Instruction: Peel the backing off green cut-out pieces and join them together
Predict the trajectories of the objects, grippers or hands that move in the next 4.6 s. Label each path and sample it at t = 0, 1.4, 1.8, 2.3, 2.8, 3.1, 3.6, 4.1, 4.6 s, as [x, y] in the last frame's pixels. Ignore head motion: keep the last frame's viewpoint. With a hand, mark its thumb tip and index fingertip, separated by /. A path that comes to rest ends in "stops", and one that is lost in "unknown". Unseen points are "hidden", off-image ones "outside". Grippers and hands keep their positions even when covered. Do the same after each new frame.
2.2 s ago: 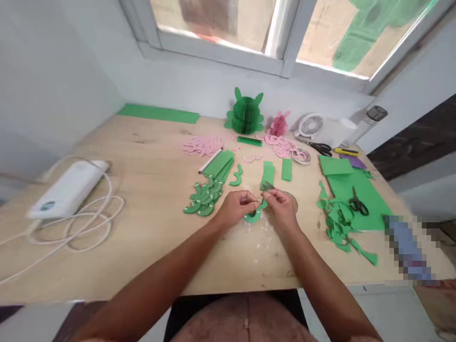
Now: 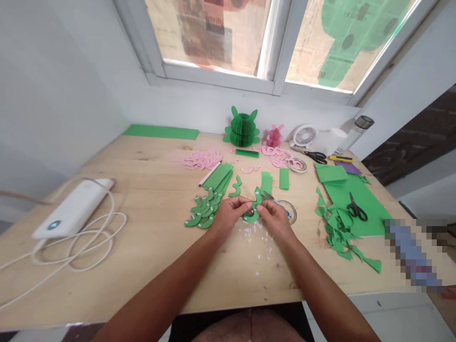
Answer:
green wavy paper cut-out: [255, 205] [264, 200] [261, 196] [257, 198] [252, 199] [252, 200] [253, 202] [254, 203] [252, 208]
left hand: [253, 204]/[252, 207] [257, 212]/[257, 208] [255, 208]/[254, 204] [250, 200]/[251, 196] [251, 204]/[248, 199] [254, 207]/[249, 204] [258, 211]/[256, 208] [258, 212]/[255, 213] [256, 208]/[251, 214]
right hand: [257, 207]/[261, 215] [264, 204]/[265, 210] [262, 206]/[260, 209] [259, 208]/[259, 214] [257, 211]/[255, 207] [260, 212]/[258, 197] [261, 211]/[257, 202] stops

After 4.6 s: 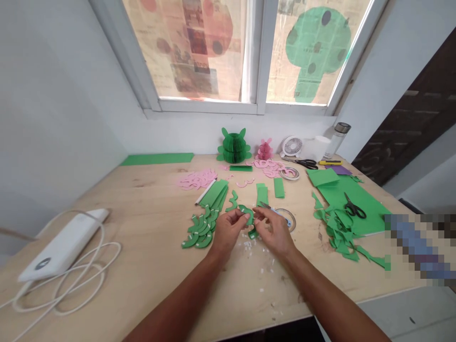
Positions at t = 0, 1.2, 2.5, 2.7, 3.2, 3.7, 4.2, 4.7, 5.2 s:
green wavy paper cut-out: [249, 217] [251, 230] [256, 234] [258, 230] stops
right hand: [256, 222]/[251, 212] [255, 224]/[254, 227] [254, 221]/[256, 224] [257, 217]/[259, 221] [257, 219]/[256, 223] [257, 221]/[255, 224] [257, 220]/[255, 223] [256, 221]/[255, 224] [257, 215]/[259, 219]

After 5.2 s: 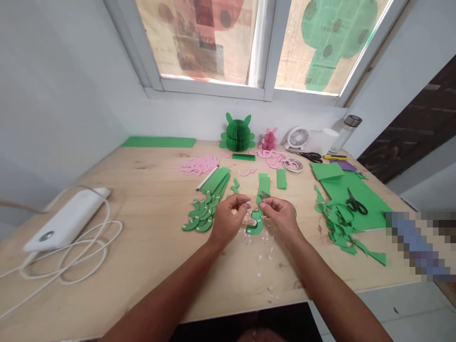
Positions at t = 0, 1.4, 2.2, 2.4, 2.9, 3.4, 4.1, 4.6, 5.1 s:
green wavy paper cut-out: [256, 217] [258, 209] [256, 200] stops
left hand: [248, 206]/[250, 205] [259, 209]/[256, 213] [253, 206]/[253, 208] [255, 206]/[253, 208] [255, 206]/[254, 209] [255, 206]/[255, 209] [253, 204]/[250, 206] stops

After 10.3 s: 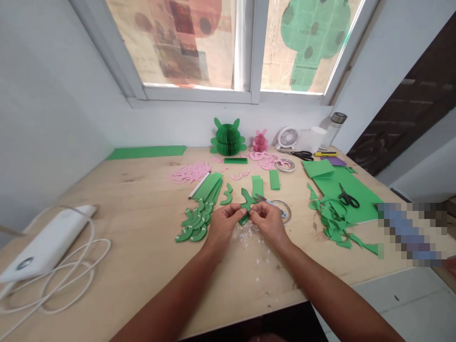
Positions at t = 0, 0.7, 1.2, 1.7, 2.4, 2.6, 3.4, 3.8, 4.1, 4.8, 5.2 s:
green wavy paper cut-out: [246, 205] [245, 206] [246, 205] [246, 204] [246, 206] [244, 205] [254, 198] stops
right hand: [250, 212]/[251, 215] [251, 212]/[250, 212] [249, 212]/[250, 212] [248, 211]/[251, 210] [253, 211]/[251, 210] [255, 207]/[252, 209] [257, 201]/[260, 205] [250, 207]/[252, 209] [250, 209]/[250, 208] unknown

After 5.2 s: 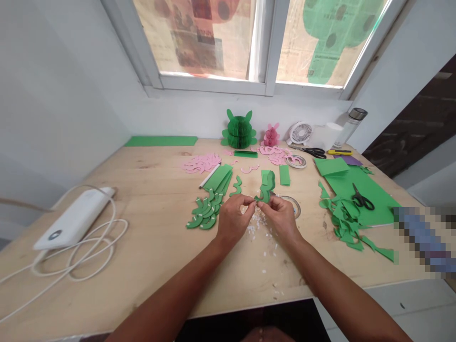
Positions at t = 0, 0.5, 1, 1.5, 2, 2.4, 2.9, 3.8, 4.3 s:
green wavy paper cut-out: [266, 190] [267, 189] [267, 190] [264, 190] [259, 192] [252, 188] [254, 187] [257, 189] [258, 191]
right hand: [258, 203]/[269, 214] [261, 202]/[259, 203] [260, 202]/[261, 205] [259, 206]/[261, 209] [260, 209]/[270, 212] [266, 201]/[267, 201] [259, 207]/[260, 210] [261, 209]/[262, 211] [261, 210]/[263, 213]

